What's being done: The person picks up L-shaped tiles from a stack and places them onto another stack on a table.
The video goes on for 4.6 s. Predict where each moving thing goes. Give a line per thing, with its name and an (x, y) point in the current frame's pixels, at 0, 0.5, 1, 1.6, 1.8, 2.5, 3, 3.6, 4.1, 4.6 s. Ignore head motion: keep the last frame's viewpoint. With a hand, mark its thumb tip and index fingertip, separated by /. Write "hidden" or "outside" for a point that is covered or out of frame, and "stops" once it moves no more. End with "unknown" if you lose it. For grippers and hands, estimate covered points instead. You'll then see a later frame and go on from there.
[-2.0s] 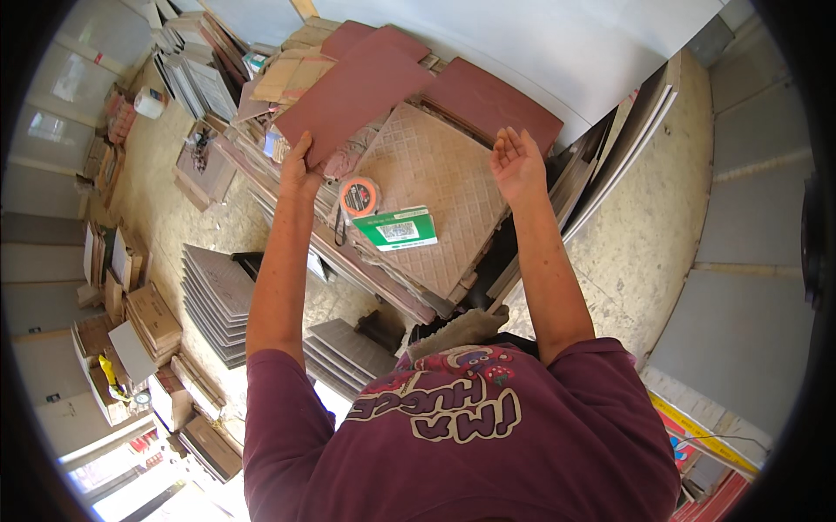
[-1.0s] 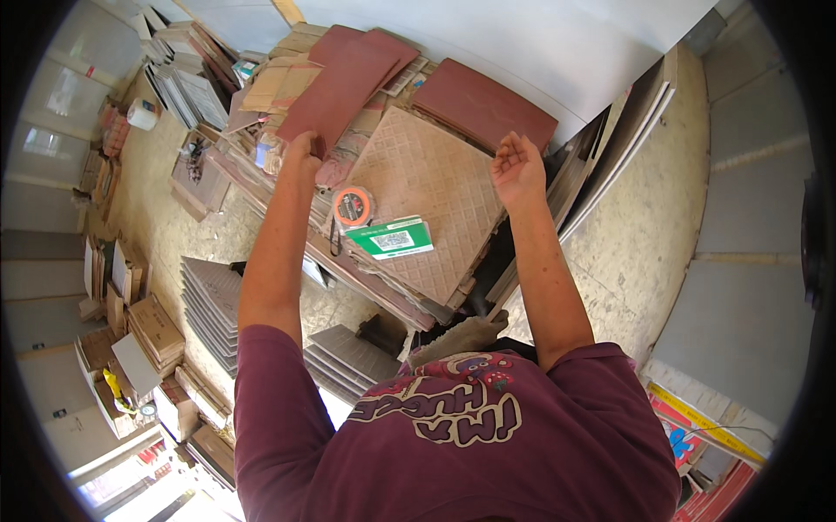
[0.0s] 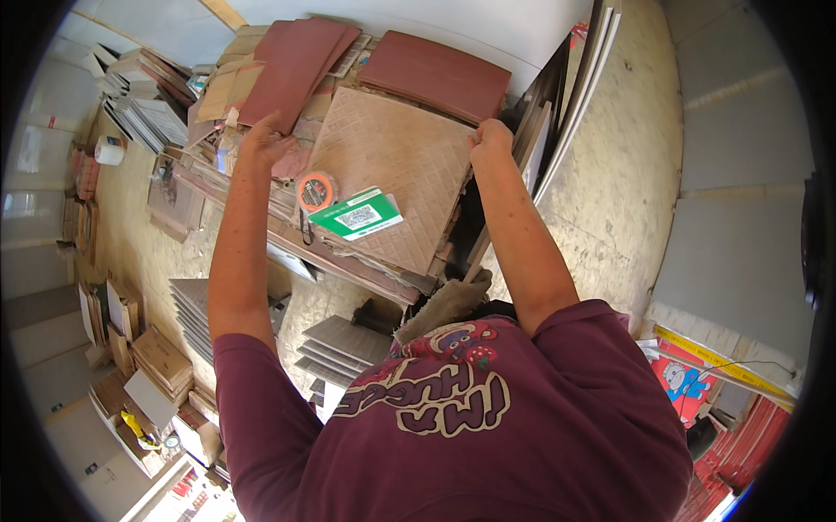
reddish-brown rectangular tile: (435, 74) (435, 74) (438, 66) (435, 59) (403, 54) (337, 97) (281, 91) (288, 84) (298, 70) (295, 70)
left hand: (280, 106)/(283, 115) (283, 110)/(278, 116) (283, 126)/(279, 126) (310, 99)/(302, 98) (300, 82)/(310, 88) (271, 140)/(283, 128) (254, 137)/(258, 128) (268, 128)/(267, 126) (273, 114)/(274, 110) (282, 108)/(276, 105)
right hand: (482, 125)/(487, 120) (487, 122)/(492, 118) (487, 102)/(486, 105) (496, 94)/(491, 93) (485, 87)/(479, 85) (454, 81)/(440, 83) (466, 82)/(453, 86) (466, 85)/(453, 86) (464, 87)/(452, 88) (481, 100)/(484, 94)

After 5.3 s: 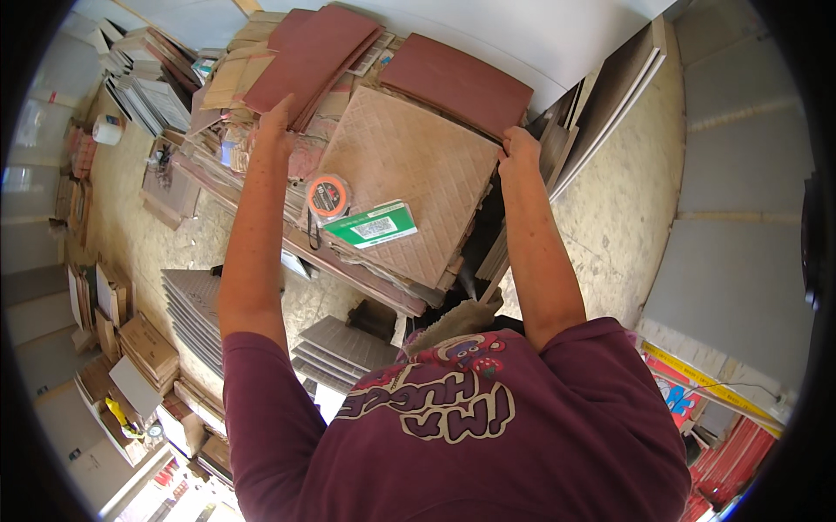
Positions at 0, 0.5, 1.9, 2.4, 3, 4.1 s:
reddish-brown rectangular tile: (457, 84) (457, 84) (462, 83) (460, 75) (345, 69) (305, 62)
left hand: (290, 93)/(290, 92) (294, 112)/(269, 106) (389, 74)/(383, 67) (391, 52)/(394, 51) (272, 97)/(275, 91) (266, 110)/(270, 111)
right hand: (506, 129)/(515, 133) (506, 128)/(508, 128) (501, 139)/(505, 135) (510, 134)/(513, 135) (499, 107)/(491, 101) (461, 96)/(451, 91)

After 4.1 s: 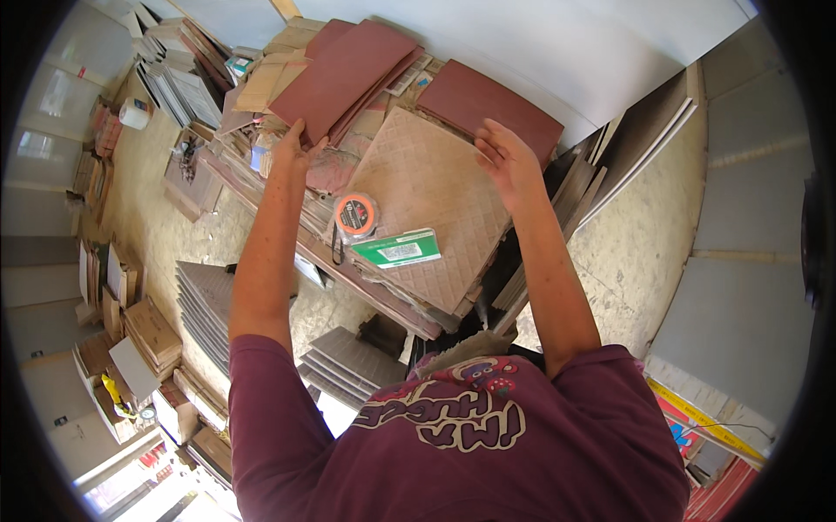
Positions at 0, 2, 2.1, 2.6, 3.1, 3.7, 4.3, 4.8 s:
left hand: (301, 120)/(304, 121) (338, 112)/(298, 81) (336, 107)/(296, 80) (326, 99)/(301, 92) (326, 98)/(301, 88) (319, 98)/(294, 88) (321, 95)/(301, 90) (339, 139)/(309, 95)
right hand: (497, 129)/(488, 123) (354, 96)/(358, 102) (354, 98)/(361, 104) (341, 90)/(341, 94) (380, 79)/(398, 76) (370, 83)/(375, 85) (342, 100)/(349, 105) (402, 48)/(406, 48)

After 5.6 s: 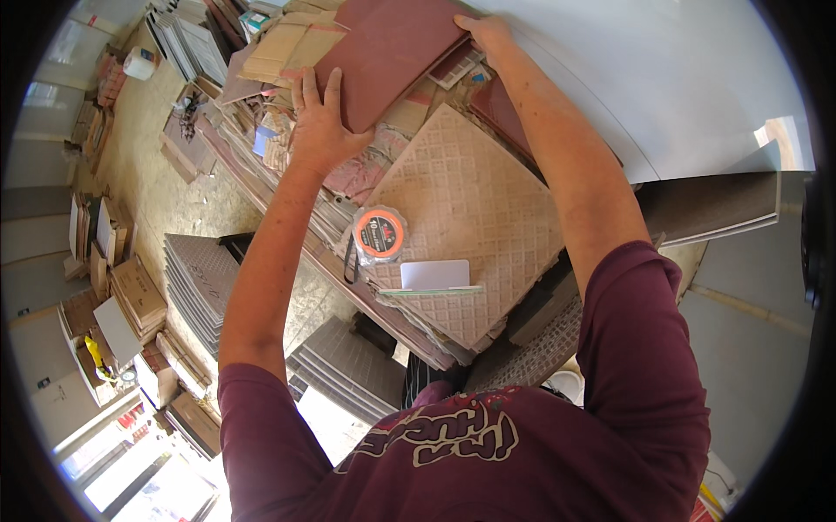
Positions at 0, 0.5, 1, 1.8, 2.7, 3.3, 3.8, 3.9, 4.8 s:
reddish-brown rectangular tile: (496, 111) (496, 111) (496, 111) (496, 111) (496, 111) (496, 111) (496, 111) (496, 111) (583, 164)
left hand: (366, 126)/(337, 69) (359, 117)/(330, 68) (373, 138)/(307, 105) (327, 104)/(311, 78) (340, 76)/(326, 67) (360, 92)/(357, 85) (364, 85)/(357, 79) (368, 90)/(364, 83) (421, 151)/(401, 127)
right hand: (456, 21)/(470, 26) (461, 21)/(479, 27) (431, 75)/(404, 31) (455, 41)/(485, 12) (453, 40)/(481, 13) (451, 39)/(472, 18) (456, 40)/(484, 14) (451, 40)/(475, 15) (548, 165)/(565, 116)

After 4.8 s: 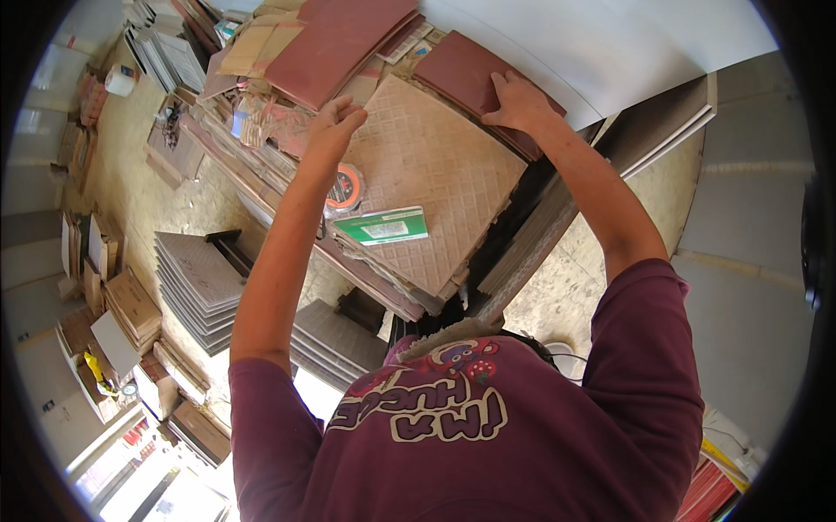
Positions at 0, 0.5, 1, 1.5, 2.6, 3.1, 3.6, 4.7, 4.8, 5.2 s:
reddish-brown rectangular tile: (485, 86) (481, 75) (495, 75) (456, 59) (324, 48) (330, 41) stops
reddish-brown rectangular tile: hidden (481, 85) (481, 85) (481, 85) (481, 85) (481, 85) (481, 85) (474, 63) (473, 60) (487, 51)
left hand: (363, 110)/(350, 98) (418, 63)/(415, 73) (445, 48)/(445, 49) (395, 51)/(399, 52) (294, 107)/(292, 101) (315, 88)/(313, 87) (318, 83)/(319, 85) (309, 130)/(288, 122) (310, 126)/(289, 116) (352, 91)/(350, 82)
right hand: (490, 119)/(501, 75) (498, 104)/(493, 80) (508, 103)/(505, 96) (488, 97)/(482, 77) (375, 73)/(384, 43) (386, 56)/(387, 27) (417, 55)/(418, 23) (494, 91)/(490, 66) (495, 86)/(490, 63) (512, 75)/(499, 48)

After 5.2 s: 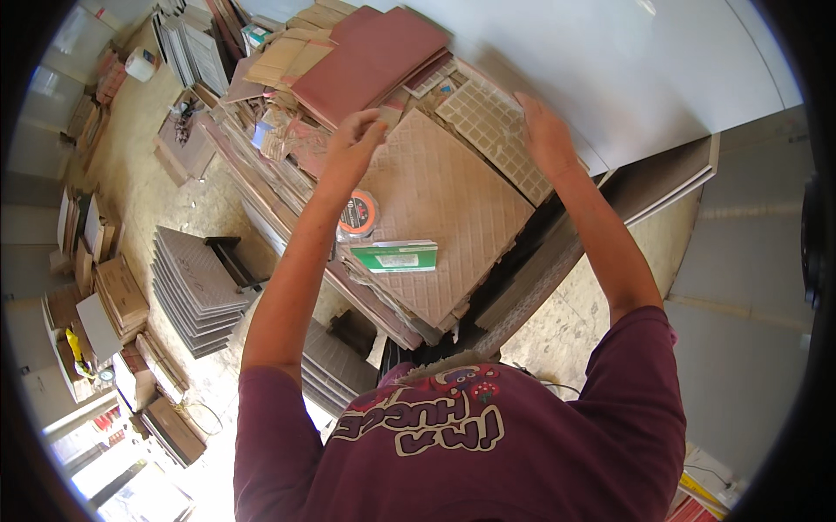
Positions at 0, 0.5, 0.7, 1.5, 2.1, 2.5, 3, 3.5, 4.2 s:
reddish-brown rectangular tile: (516, 103) (434, 95) (385, 80) (353, 75) (363, 65) (365, 63) (364, 99) stops
left hand: (381, 122)/(378, 112) (352, 100)/(369, 95) (319, 109)/(328, 97) (320, 119)/(320, 113) (333, 91)/(329, 84) (336, 86)/(333, 81) (352, 41)/(339, 25) (242, 38)/(386, 42) (325, 408)/(290, 416)
right hand: (530, 122)/(521, 96) (468, 122)/(448, 105) (426, 102)/(408, 91) (392, 91)/(376, 84) (402, 84)/(384, 68) (404, 81)/(386, 64) (393, 31)/(355, 50) (362, 232)/(351, 129) (451, 360)/(467, 352)

